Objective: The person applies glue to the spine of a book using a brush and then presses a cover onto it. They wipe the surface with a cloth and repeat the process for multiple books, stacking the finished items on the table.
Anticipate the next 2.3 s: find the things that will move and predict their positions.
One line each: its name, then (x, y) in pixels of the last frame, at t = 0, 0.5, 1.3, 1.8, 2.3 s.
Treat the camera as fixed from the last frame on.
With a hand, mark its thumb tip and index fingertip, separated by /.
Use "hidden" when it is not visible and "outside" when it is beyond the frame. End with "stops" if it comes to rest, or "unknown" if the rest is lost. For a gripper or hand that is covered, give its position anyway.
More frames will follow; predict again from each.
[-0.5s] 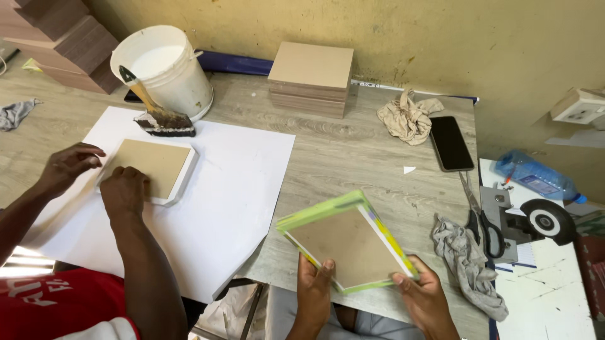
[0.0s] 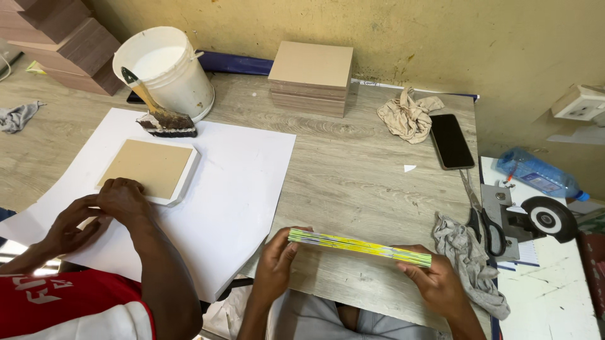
stack of green-edged book covers: (359, 247) (358, 247) (410, 179) (383, 147) (383, 147)
cardboard cover with white paper border: (148, 169) (148, 169) (148, 169) (148, 169) (291, 159)
left hand: (298, 241)/(309, 230) (300, 243)/(311, 234) (272, 231)/(286, 226) (253, 206)/(271, 204) (268, 191)/(268, 188)
right hand: (400, 265)/(392, 256) (397, 259)/(389, 246) (448, 211)/(447, 198) (420, 194)/(428, 183) (403, 229)/(400, 220)

